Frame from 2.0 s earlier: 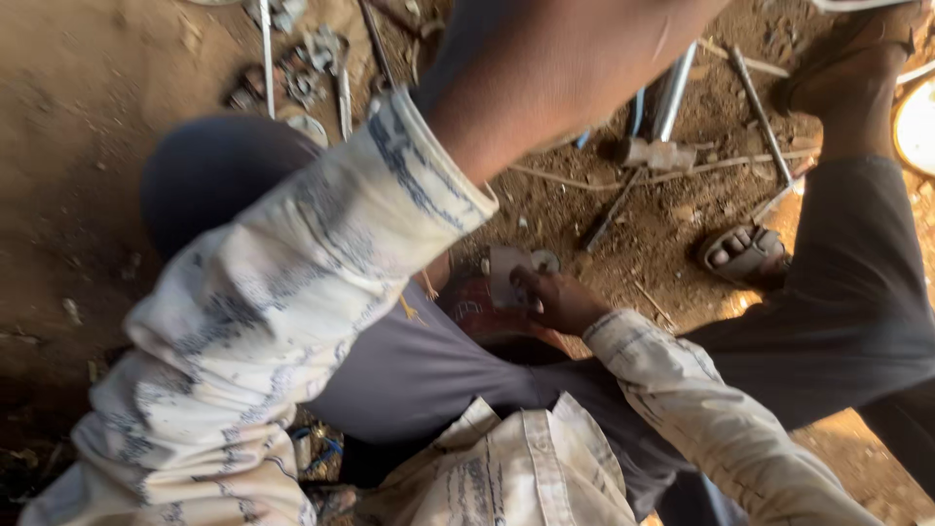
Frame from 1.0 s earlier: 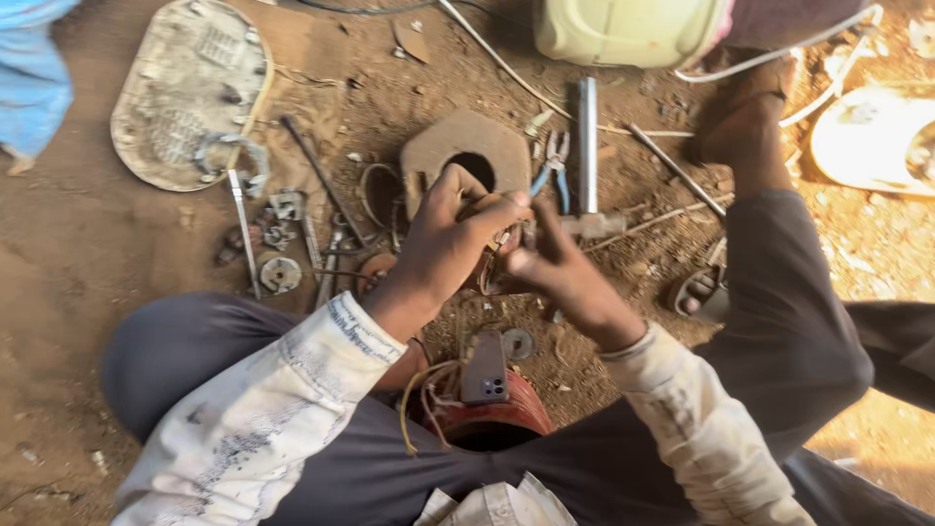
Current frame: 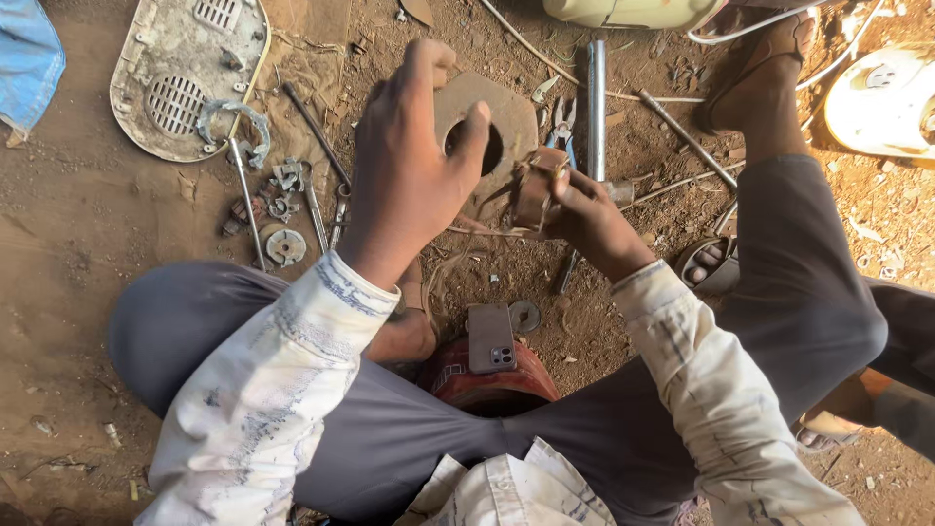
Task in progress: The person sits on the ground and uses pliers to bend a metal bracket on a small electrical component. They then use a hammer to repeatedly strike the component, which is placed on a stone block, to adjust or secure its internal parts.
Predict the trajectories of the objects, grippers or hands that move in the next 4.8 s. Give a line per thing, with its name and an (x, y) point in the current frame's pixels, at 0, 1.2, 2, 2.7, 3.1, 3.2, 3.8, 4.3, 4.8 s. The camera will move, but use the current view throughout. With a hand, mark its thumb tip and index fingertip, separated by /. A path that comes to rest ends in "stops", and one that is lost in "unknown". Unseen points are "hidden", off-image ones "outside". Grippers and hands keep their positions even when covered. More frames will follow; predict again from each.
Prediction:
motor stator with copper windings and wires: (539, 190) (488, 154) (470, 153) (470, 150) (477, 153) (475, 157) (472, 169) stops
left hand: (488, 122)/(463, 91) (490, 199)/(482, 132) (468, 191)/(461, 120) (468, 189)/(455, 121) (477, 182)/(467, 117) (479, 182)/(459, 119) (479, 198)/(452, 138) (477, 194)/(457, 132) (486, 196)/(460, 137)
right hand: (555, 187)/(529, 172) (533, 192)/(527, 184) (523, 231)/(532, 217) (518, 231)/(525, 220) (516, 232)/(520, 222) (515, 232)/(519, 221) (523, 221)/(532, 207) (527, 226)/(526, 209) (572, 200)/(581, 203)

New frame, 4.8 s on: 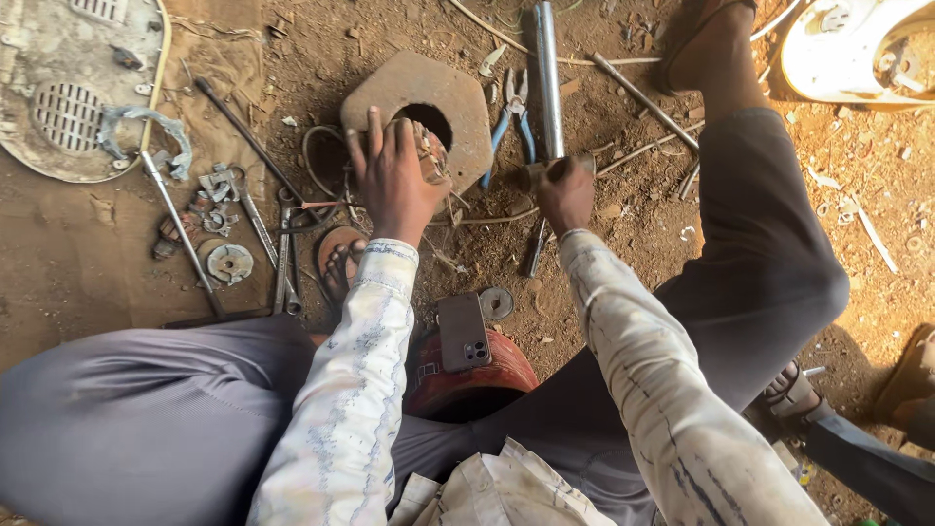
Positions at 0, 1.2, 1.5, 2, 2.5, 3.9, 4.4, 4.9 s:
motor stator with copper windings and wires: (424, 155) (426, 155) (425, 155) (423, 162) (430, 153) (450, 156) (457, 170) (452, 171)
steel-handled hammer: (554, 131) (571, 179) (514, 202) (454, 200) (488, 188) (501, 184) (508, 195) (512, 193)
left hand: (443, 182)/(405, 120) (443, 175)/(408, 116) (448, 187)/(404, 116) (445, 175)/(411, 122) (445, 169)/(399, 118) (467, 182)/(442, 119) (462, 181)/(434, 120) (466, 189)/(442, 120)
right hand: (539, 173)/(549, 175) (576, 171)/(586, 168) (530, 227)/(540, 230) (472, 230)/(478, 217) (495, 217)/(496, 218) (507, 226)/(513, 221) (507, 228)/(512, 227) (507, 236)/(523, 223)

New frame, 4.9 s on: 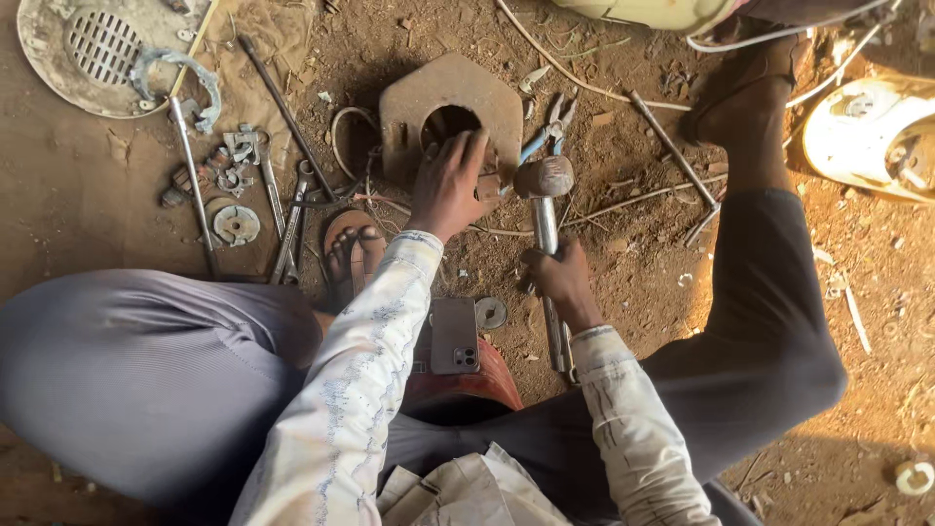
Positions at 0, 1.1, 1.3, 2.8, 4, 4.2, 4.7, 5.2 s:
motor stator with copper windings and wires: (482, 178) (464, 142) (476, 160) (480, 165) (485, 163) (486, 154) (491, 161) (489, 163)
steel-handled hammer: (545, 213) (535, 230) (532, 233) (595, 232) (593, 237) (525, 221) (539, 231) (585, 237)
left hand: (491, 198)/(484, 126) (493, 133)/(472, 119) (482, 126)/(485, 133) (472, 129)/(480, 127) (476, 126)/(482, 133) (478, 121)/(484, 130) (472, 121)/(482, 128) (489, 129)/(490, 141)
right hand: (523, 253)/(540, 242) (524, 262)/(528, 267) (523, 263)/(530, 267) (540, 258)/(543, 259) (540, 263)/(540, 261) (513, 262)/(514, 261) (521, 258)/(518, 259) (525, 256)/(524, 257)

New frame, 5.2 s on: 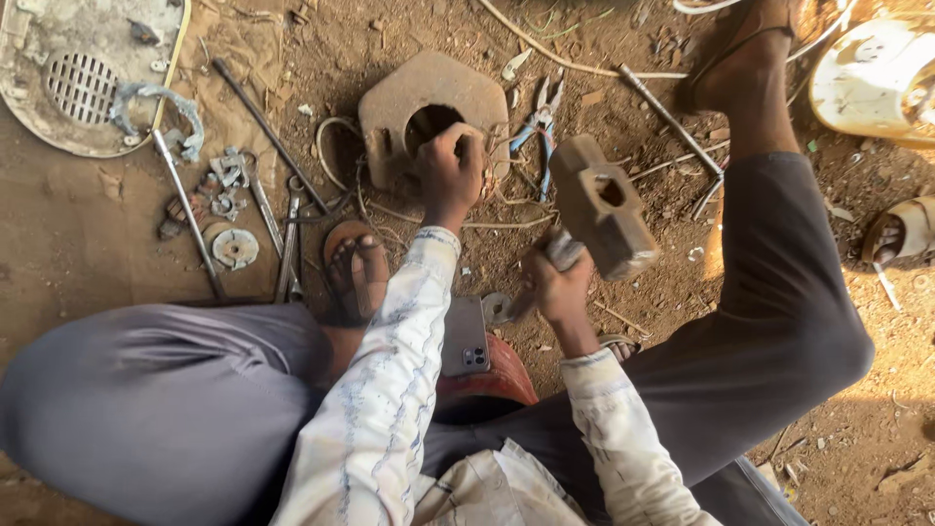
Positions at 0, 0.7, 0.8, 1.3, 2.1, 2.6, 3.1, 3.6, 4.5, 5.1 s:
steel-handled hammer: (584, 231) (550, 208) (590, 198) (588, 198) (638, 182) (623, 196) (646, 213) (606, 206) stops
blue-handled pliers: (541, 123) (541, 123) (541, 123) (541, 123) (541, 123) (541, 123) (541, 123) (546, 127) (632, 212) (531, 250)
left hand: (475, 134)/(479, 144) (478, 134)/(478, 140) (475, 133)/(477, 139) (471, 132)/(474, 139) (482, 129)/(485, 137) (481, 132)/(479, 137) (476, 132)/(479, 140) (470, 126)/(473, 142) (477, 114)/(478, 137) (471, 116)/(470, 134)
right hand: (525, 256)/(524, 257) (510, 270)/(509, 275) (529, 268)/(526, 270) (524, 269)/(520, 267) (560, 229)/(561, 235) (578, 226)/(592, 225) (558, 212)/(579, 195) (504, 198)/(540, 183) (564, 235)/(570, 228) (534, 241)/(526, 249)

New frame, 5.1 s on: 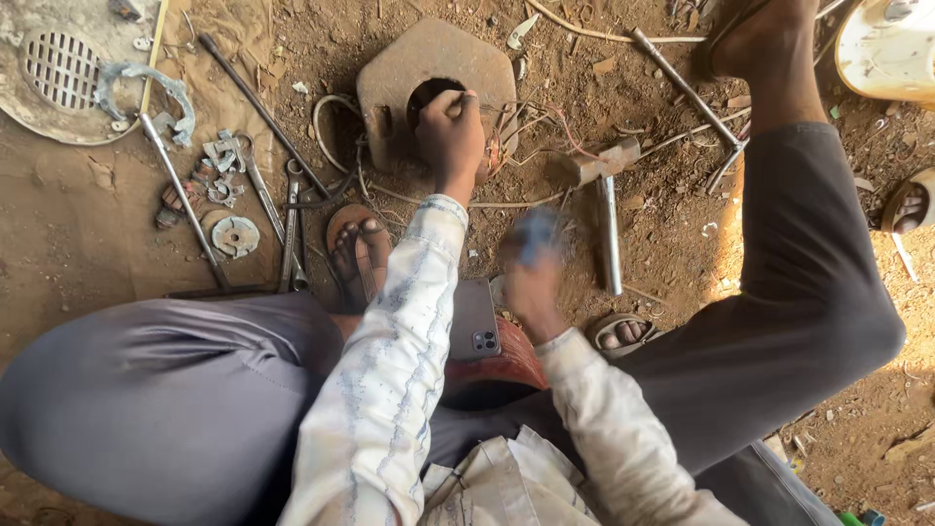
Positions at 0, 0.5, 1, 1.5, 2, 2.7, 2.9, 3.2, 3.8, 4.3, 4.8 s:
motor stator with copper windings and wires: (485, 149) (483, 155) (480, 153) (485, 152) (481, 155) (482, 152) (482, 151) (481, 154) (499, 150) (467, 154) (478, 155)
blue-handled pliers: (535, 234) (510, 198) (516, 210) (513, 207) (533, 202) (772, 295) (544, 208) (749, 246) (538, 217) (492, 209) (517, 196)
left hand: (470, 93)/(469, 111) (468, 93)/(470, 107) (467, 93)/(468, 107) (462, 94)/(465, 103) (459, 99)/(460, 111) (463, 110)/(467, 110) (463, 105)/(464, 107) (459, 106)/(462, 102) (486, 106)/(488, 99) (461, 102)/(462, 95) (463, 105)/(449, 93)
right hand: (538, 223)/(530, 231) (511, 242)/(514, 237) (501, 257)/(496, 266) (509, 260)/(504, 279) (511, 251)/(504, 256) (585, 229)/(570, 215) (516, 260)/(510, 262) (608, 228)/(572, 210) (521, 255)/(528, 258) (502, 248)/(499, 257) (523, 222)/(507, 245)

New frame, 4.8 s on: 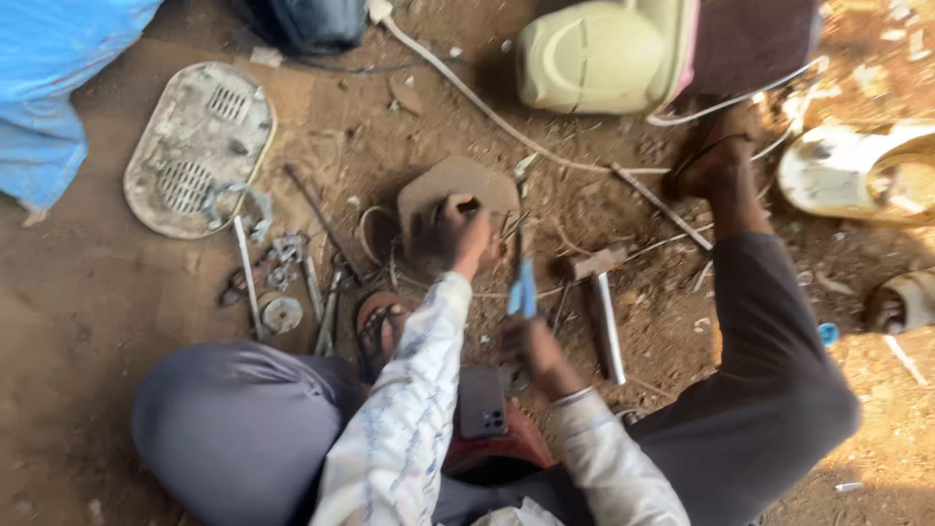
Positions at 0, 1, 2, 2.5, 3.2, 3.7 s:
blue-handled pliers: (523, 272) (581, 257) (624, 254) (646, 244) (542, 259) (514, 282)
left hand: (481, 207)/(470, 199) (475, 209)/(468, 204) (475, 208)/(471, 204) (471, 206)/(469, 205) (480, 200)/(476, 226) (478, 196)/(476, 208)
right hand: (528, 298)/(514, 317) (539, 310)/(534, 323) (550, 297)/(543, 304) (562, 281)/(559, 293) (520, 305)/(516, 315) (502, 319)/(505, 314)

